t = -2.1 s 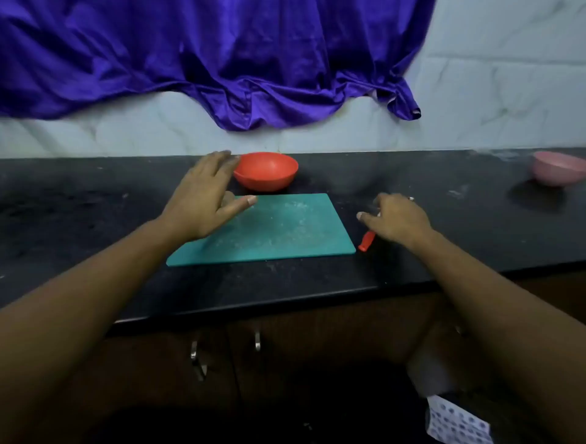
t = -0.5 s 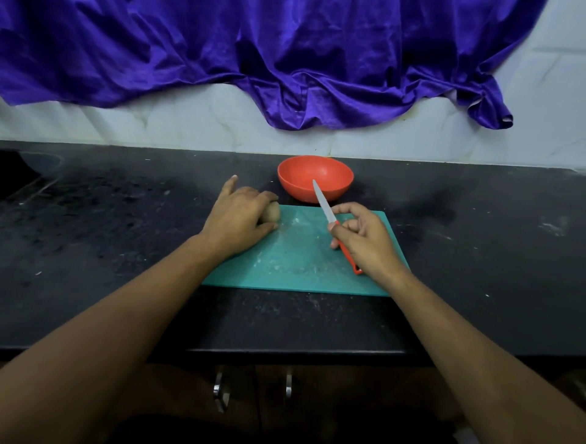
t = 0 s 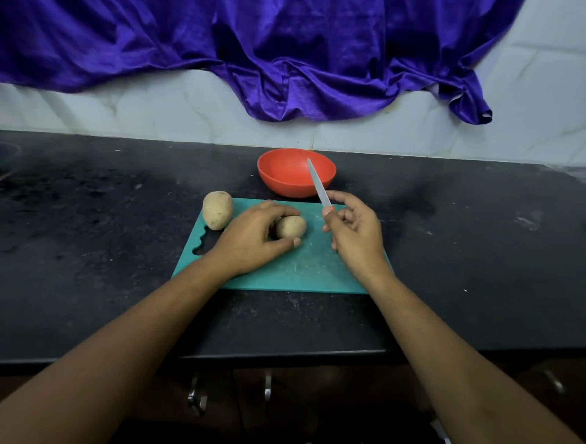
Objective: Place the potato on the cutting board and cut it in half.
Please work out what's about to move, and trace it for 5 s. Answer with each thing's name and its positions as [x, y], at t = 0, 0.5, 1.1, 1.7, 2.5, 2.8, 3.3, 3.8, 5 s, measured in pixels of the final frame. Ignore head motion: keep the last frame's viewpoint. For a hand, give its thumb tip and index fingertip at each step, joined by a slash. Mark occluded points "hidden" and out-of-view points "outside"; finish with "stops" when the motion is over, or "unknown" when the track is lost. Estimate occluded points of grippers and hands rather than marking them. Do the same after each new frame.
red-handled knife: [327, 205] [333, 217] [325, 223] [320, 228] [308, 215] [311, 217] [305, 216] [312, 246] [303, 216]
left hand: [298, 240]/[299, 214] [299, 242]/[294, 219] [297, 239]/[291, 218] stops
right hand: [328, 208]/[325, 194] [333, 220]/[329, 210] [329, 230]/[322, 216] [324, 229]/[313, 212] [313, 217]/[303, 215] [316, 219]/[304, 211] [301, 217]/[297, 215] [316, 245]/[307, 234] [316, 214]/[307, 216]

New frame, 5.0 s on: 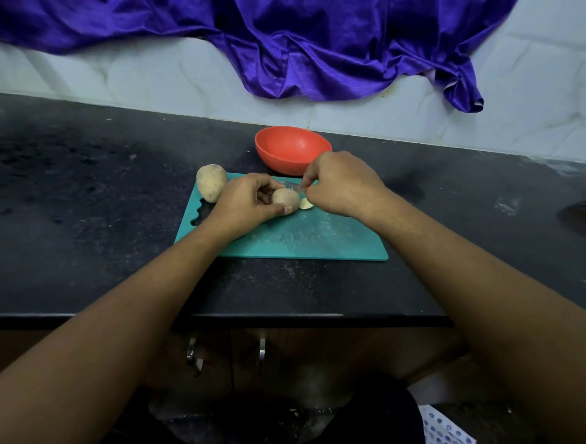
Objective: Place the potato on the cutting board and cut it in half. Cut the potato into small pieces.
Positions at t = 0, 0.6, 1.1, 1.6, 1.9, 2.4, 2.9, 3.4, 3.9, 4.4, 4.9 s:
red-handled knife: [300, 189] [307, 222] [321, 193] [299, 186] [303, 198] [310, 218] [330, 181] [304, 186] [295, 186] [298, 205] [296, 219]
right hand: [313, 188]/[304, 191] [311, 222]/[303, 213] [326, 194]/[317, 189] [313, 184]/[306, 189] [290, 195]/[298, 194] [313, 220]/[302, 209] [334, 182]/[327, 182] [319, 183]/[309, 191] [306, 177]/[302, 180] [297, 206]/[290, 199] [300, 222]/[294, 215]

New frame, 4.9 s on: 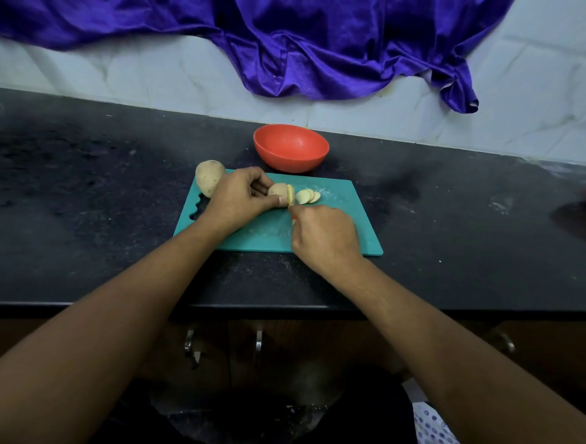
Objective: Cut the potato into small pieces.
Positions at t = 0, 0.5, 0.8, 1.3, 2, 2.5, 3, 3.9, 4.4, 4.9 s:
red-handled knife: [293, 214] [316, 198] [309, 173] [296, 181] [295, 178] [291, 190] [288, 200] [309, 197] [299, 183] [293, 183]
right hand: [297, 218]/[292, 210] [323, 202]/[314, 198] [327, 171]/[312, 173] [310, 179]/[297, 181] [306, 174]/[296, 178] [288, 186]/[285, 182] [290, 201]/[283, 193] [319, 199]/[309, 194] [307, 184]/[297, 182] [297, 186]/[293, 181]

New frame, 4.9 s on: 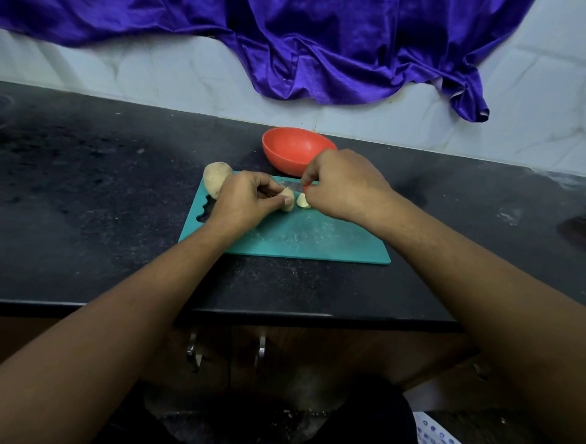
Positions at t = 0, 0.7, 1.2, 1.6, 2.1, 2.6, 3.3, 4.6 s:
red-handled knife: [302, 189] [297, 212] [301, 216] [319, 188] [307, 194] [300, 192] [301, 207] [299, 221]
right hand: [307, 192]/[303, 187] [299, 210]/[290, 196] [305, 215]/[298, 204] [326, 191]/[320, 188] [320, 194]/[305, 187] [302, 191]/[301, 187] [306, 207]/[296, 200] [300, 222]/[292, 206]

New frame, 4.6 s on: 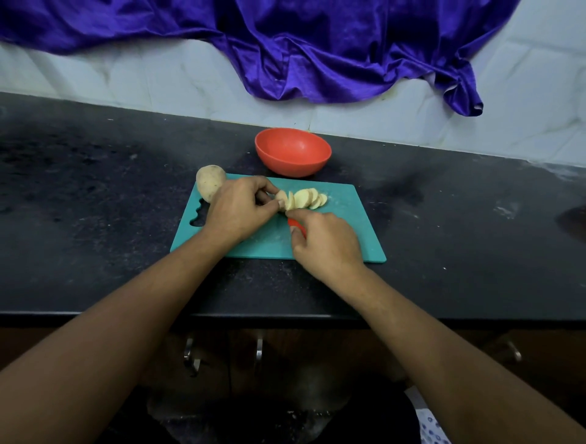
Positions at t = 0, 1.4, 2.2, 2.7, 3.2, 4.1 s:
red-handled knife: [292, 222] [299, 212] [300, 207] [292, 208] [296, 226] [291, 227]
small potato: [281, 200] [277, 211] stops
left hand: [280, 200]/[278, 195] [281, 209]/[271, 205] stops
right hand: [294, 223]/[285, 207] [304, 209]/[297, 199] [305, 207]/[297, 196] [299, 209]/[287, 203] [298, 229]/[287, 211] [291, 225]/[282, 211]

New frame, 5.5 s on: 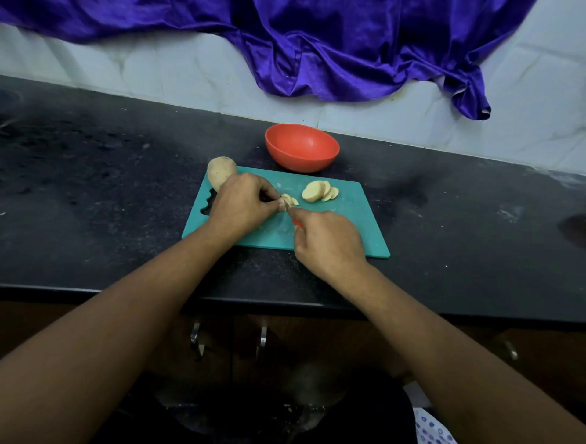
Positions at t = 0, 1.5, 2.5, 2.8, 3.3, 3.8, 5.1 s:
red-handled knife: [295, 221] [292, 221] [320, 215] [320, 211] [310, 199] [302, 188] [286, 189]
small cut potato piece: hidden [303, 209] [303, 209] [303, 209] [302, 212] [302, 198] [286, 202]
right hand: [298, 220]/[287, 199] [295, 224]/[285, 203] [327, 220]/[318, 200] [326, 216]/[317, 197] [304, 206]/[318, 212] [308, 198]/[312, 203] [286, 213]/[284, 202]

